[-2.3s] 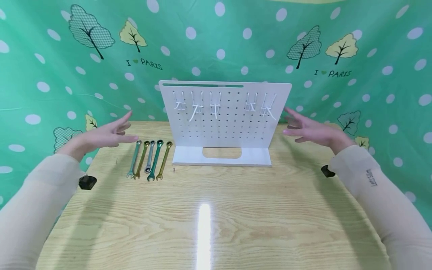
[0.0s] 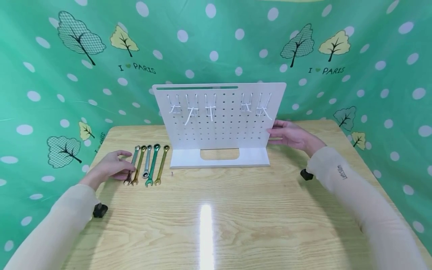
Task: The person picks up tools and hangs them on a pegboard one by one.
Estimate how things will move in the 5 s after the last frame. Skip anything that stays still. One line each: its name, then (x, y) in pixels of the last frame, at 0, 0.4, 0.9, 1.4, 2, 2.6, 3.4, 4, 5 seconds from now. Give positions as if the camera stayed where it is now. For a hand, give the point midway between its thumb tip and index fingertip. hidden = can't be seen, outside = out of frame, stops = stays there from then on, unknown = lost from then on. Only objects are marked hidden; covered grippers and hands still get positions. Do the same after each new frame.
silver combination wrench: (132, 165) (129, 167) (125, 170) (125, 172) (125, 171) (131, 161) (160, 149) (168, 139) (172, 132)
left hand: (129, 161) (128, 165) (125, 172) (124, 175) (126, 172) (129, 160) (157, 149) (165, 139) (169, 132)

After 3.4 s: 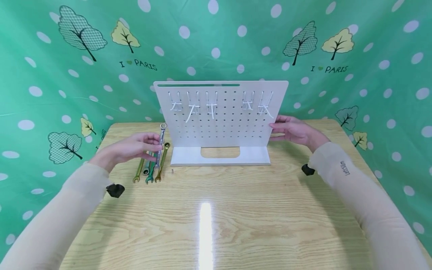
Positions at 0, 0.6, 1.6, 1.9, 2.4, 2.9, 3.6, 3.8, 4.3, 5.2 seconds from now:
silver combination wrench: (161, 146) (169, 136) (173, 130) (174, 128) (177, 124) stops
left hand: (158, 147) (166, 137) (170, 129) (171, 126) (175, 124) (176, 124) (175, 126) (172, 128) (146, 136) (138, 162)

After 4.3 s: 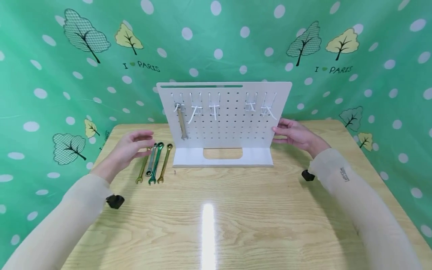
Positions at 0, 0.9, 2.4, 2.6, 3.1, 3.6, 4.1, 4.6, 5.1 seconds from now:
gold combination wrench: (144, 164) (144, 164) (144, 164) (143, 164) (141, 164) (139, 164) (146, 164) (162, 159) (176, 160)
left hand: (149, 137) (141, 163) (141, 164) (141, 164) (139, 162) (136, 163) (143, 164) (158, 162) (172, 166)

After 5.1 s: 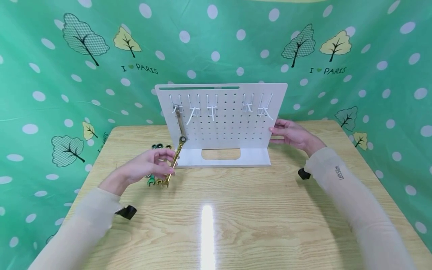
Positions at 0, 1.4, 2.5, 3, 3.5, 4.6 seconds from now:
gold combination wrench: (175, 160) (184, 142) (193, 137) (194, 132) (195, 130) (197, 125)
left hand: (171, 166) (182, 150) (193, 146) (193, 140) stops

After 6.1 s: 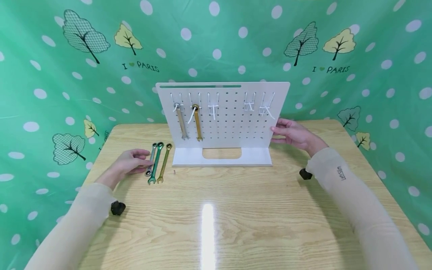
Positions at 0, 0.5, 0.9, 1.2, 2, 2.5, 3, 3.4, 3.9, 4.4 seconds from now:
silver double-ring wrench: (151, 159) (151, 159) (151, 159) (151, 162) (150, 164) (145, 161) (147, 158) (163, 157) (188, 160) (200, 155)
left hand: (147, 159) (149, 160) (147, 161) (148, 162) (148, 161) (143, 159) (145, 155) (162, 154) (187, 159) (200, 156)

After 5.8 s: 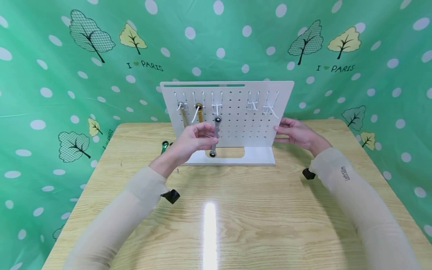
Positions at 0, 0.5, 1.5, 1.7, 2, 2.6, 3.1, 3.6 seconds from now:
silver double-ring wrench: (215, 137) (220, 135) (219, 129) (218, 126) (217, 123) stops
left hand: (214, 137) (219, 142) (219, 138) (218, 135) (217, 134) (212, 140) (179, 141) (158, 158)

